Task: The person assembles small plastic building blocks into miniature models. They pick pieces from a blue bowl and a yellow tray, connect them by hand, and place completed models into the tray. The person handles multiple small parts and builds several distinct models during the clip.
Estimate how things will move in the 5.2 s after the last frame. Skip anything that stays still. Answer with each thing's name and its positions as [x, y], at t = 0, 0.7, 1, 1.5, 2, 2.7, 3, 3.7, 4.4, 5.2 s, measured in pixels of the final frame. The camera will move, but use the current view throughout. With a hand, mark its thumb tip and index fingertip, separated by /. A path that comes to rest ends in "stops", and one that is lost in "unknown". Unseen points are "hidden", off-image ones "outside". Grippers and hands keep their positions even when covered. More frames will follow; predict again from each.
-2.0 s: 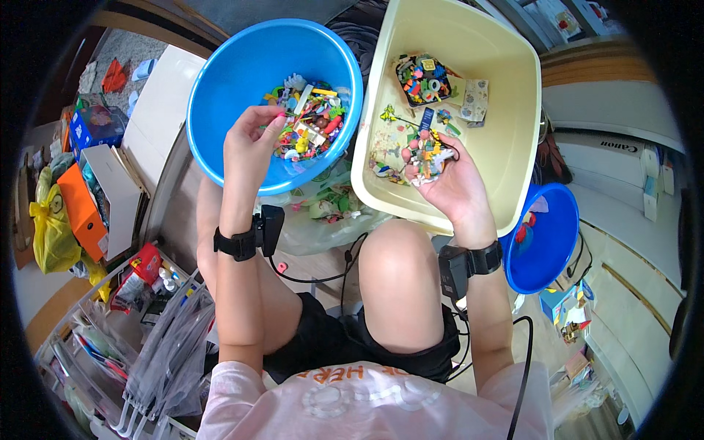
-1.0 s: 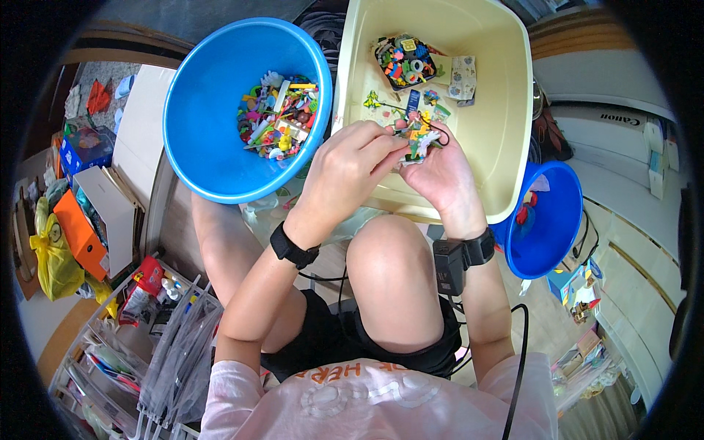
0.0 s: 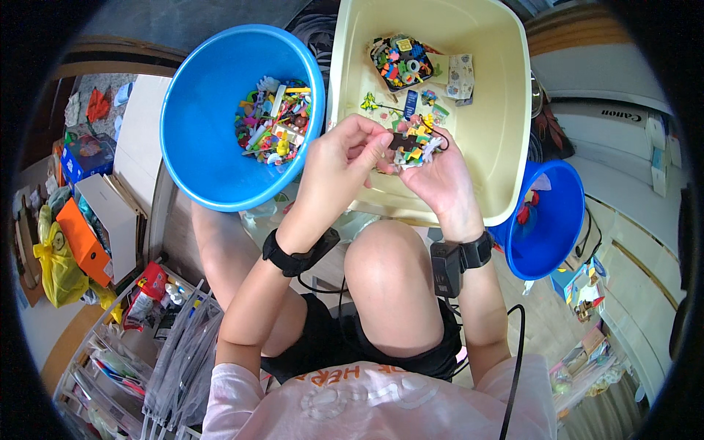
handful of small colorful toy pieces: [419, 145] [420, 136] [418, 137] [418, 145] [414, 150] [414, 149] [412, 151] [413, 151] [416, 157] [411, 157]
dark brown puzzle-shaped piece: [401, 142] [389, 158] [384, 141] [377, 131] hidden hidden hidden hidden hidden hidden
flat green and yellow piece: [416, 152] [415, 140] [414, 140] [412, 147] [408, 151] [406, 146] [395, 124] [394, 127] hidden hidden
black elastic hair tie: [441, 142] [442, 137] [442, 137] [440, 143] [435, 149] [435, 149] [435, 149] [435, 150] [438, 155] [430, 152]
white spiky flat figure: [431, 147] [432, 142] [431, 142] [431, 148] [426, 155] [425, 155] [424, 156] [426, 157] [428, 161] [419, 160]
left hand: [387, 139]/[385, 139] [398, 163]/[399, 148] [384, 144]/[379, 133] [365, 128]/[374, 134] [395, 148]/[391, 127] [399, 154]/[390, 144] [391, 134]/[388, 129] [383, 120]/[385, 139] [387, 129]/[391, 115] [404, 155]/[399, 139]
right hand: [430, 123]/[418, 119] [431, 121]/[418, 115] [431, 120]/[417, 115] [428, 126]/[416, 119] [428, 130]/[413, 125] [425, 132]/[410, 123] [424, 132]/[409, 125] [424, 133]/[409, 124] [429, 136]/[417, 134] [422, 133]/[406, 131]

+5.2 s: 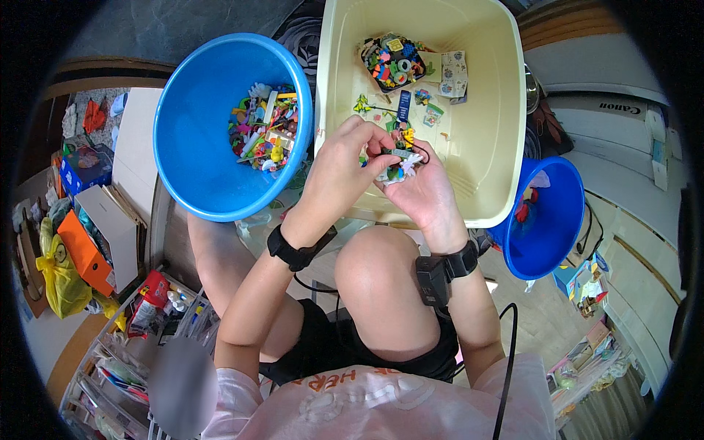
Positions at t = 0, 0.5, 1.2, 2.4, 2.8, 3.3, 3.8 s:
left hand: [394, 160]/[388, 144] [382, 166]/[377, 153] [379, 148]/[382, 140] [393, 135]/[406, 126] [398, 136]/[402, 130] [397, 152]/[399, 145] [399, 165]/[403, 156]

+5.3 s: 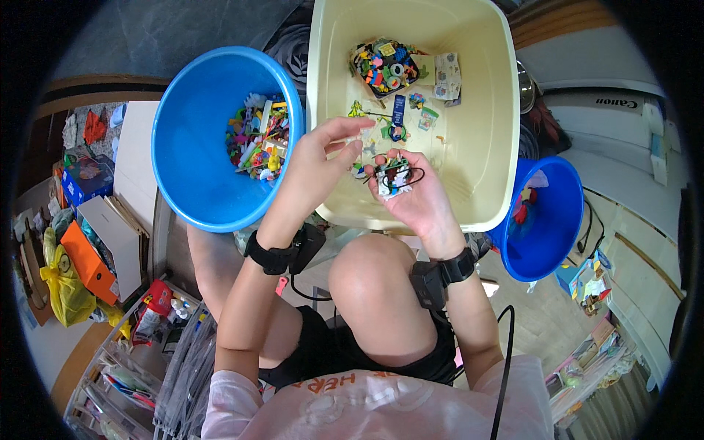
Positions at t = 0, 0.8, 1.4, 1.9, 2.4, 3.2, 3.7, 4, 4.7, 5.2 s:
handful of small colorful toy pieces: [393, 177] [397, 172] [400, 168] [401, 175] [417, 176] [333, 205] [259, 255] [269, 286] [342, 318] [332, 290]
black elastic hair tie: [405, 176] [410, 175] [414, 171] [371, 174] [321, 180] [196, 336] hidden hidden hidden hidden
white spiky flat figure: hidden [401, 178] [403, 174] [409, 177] [425, 181] hidden hidden [276, 288] [353, 322] [343, 292]
left hand: [363, 145]/[367, 120] [378, 183]/[377, 171] [384, 178]/[380, 169] [393, 160]/[390, 155] [304, 183]/[305, 173] [192, 342]/[196, 339] [195, 297]/[197, 288] [183, 333]/[182, 320] [309, 327]/[308, 318] [258, 332]/[258, 324]
right hand: [404, 151]/[393, 154] [409, 144]/[392, 147] [413, 146]/[399, 144] [415, 149]/[405, 150] [431, 154]/[421, 153] [326, 181]/[304, 180] [247, 233]/[228, 236] [256, 261]/[241, 267] [344, 292]/[330, 300] [333, 260]/[321, 270]

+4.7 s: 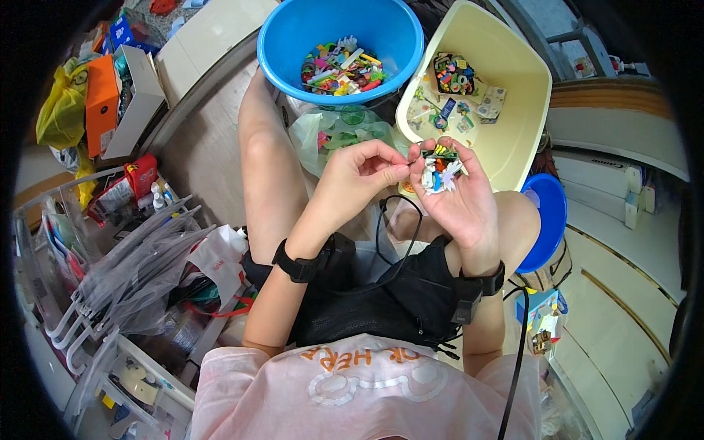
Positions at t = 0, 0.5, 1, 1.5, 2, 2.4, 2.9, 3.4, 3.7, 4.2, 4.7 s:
handful of small colorful toy pieces: [440, 169] [424, 157] [411, 150] [411, 150] [408, 152] [408, 155] [411, 158] [405, 158] stops
thin black stick: hidden [391, 137] [335, 123] hidden hidden hidden hidden hidden hidden hidden hidden
white spiky flat figure: [449, 174] [432, 161] [420, 153] [419, 153] [415, 155] [416, 158] [418, 160] [412, 162] stops
left hand: [404, 171]/[401, 167] [372, 143]/[371, 139] [317, 132]/[320, 128] [340, 141]/[337, 138] [385, 137]/[384, 131] [330, 124]/[330, 123] [365, 157]/[358, 155] [362, 157]/[356, 156] [368, 160]/[362, 159] [371, 156]/[364, 152] [364, 158]/[357, 163]
right hand: [456, 144]/[447, 143] [438, 132]/[430, 133] [422, 129]/[416, 127] [423, 128]/[417, 130] [421, 130]/[412, 130] [420, 133]/[409, 134] [422, 136]/[412, 137] [416, 136]/[407, 139] stops

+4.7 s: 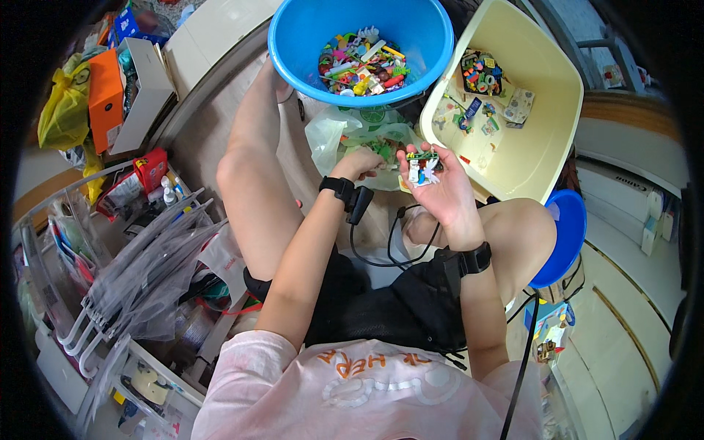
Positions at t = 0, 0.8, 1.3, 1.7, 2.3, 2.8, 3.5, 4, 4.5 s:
handful of small colorful toy pieces: [422, 167] [416, 169] [436, 167] [458, 167] [443, 176] [483, 181] [470, 161] [488, 164] [495, 158]
small yellow picture tile: [404, 184] [407, 184] [409, 185] [412, 173] [415, 142] hidden hidden hidden hidden
white spiky flat figure: [429, 172] [423, 174] [444, 172] [464, 170] [448, 182] [488, 188] [471, 165] [501, 173] [513, 186]
left hand: [382, 158]/[376, 164] [376, 161]/[382, 150] [403, 174]/[408, 169] [405, 169]/[402, 164] [413, 140]/[403, 144] [484, 132]/[481, 122] [473, 176]/[476, 152] [486, 181]/[490, 169] [494, 188]/[504, 178]
right hand: [435, 146]/[425, 147] [430, 145]/[419, 146] [452, 142]/[443, 144] [473, 143]/[466, 144] [458, 155]/[447, 155] [498, 166]/[490, 164] [482, 147]/[469, 141] [501, 150]/[488, 143] [514, 148]/[501, 140]

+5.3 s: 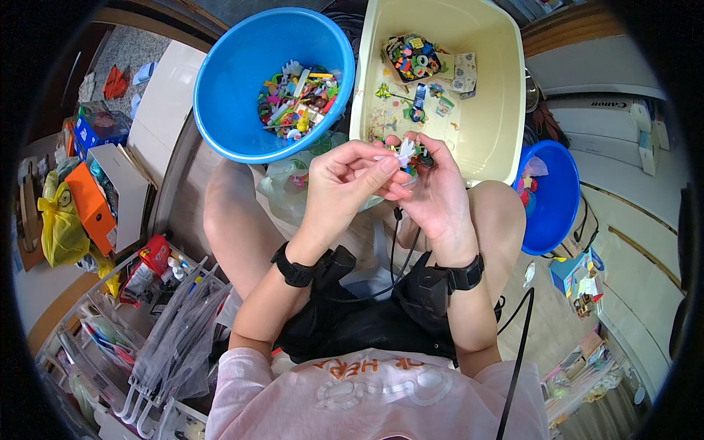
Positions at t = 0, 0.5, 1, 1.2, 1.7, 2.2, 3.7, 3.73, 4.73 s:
handful of small colorful toy pieces: [416, 161] [417, 158] [416, 159] [413, 158] [383, 158] [343, 173] [344, 190] [345, 190] [352, 188]
white spiky flat figure: [405, 153] [400, 152] [413, 162] [414, 173] [365, 189] [281, 189] hidden hidden hidden
left hand: [389, 162]/[392, 157] [378, 148]/[393, 156] [389, 164]/[396, 151] [388, 180]/[388, 165] [343, 203]/[336, 205] [263, 196]/[260, 193] [322, 218]/[323, 208] [324, 218]/[324, 208] [298, 199]/[306, 192]
right hand: [425, 135]/[407, 139] [427, 135]/[410, 137] [431, 136]/[415, 138] [430, 136]/[415, 138] [395, 133]/[383, 137] [351, 141]/[338, 149] [355, 158]/[335, 167] [355, 158]/[335, 168] [361, 156]/[343, 167]

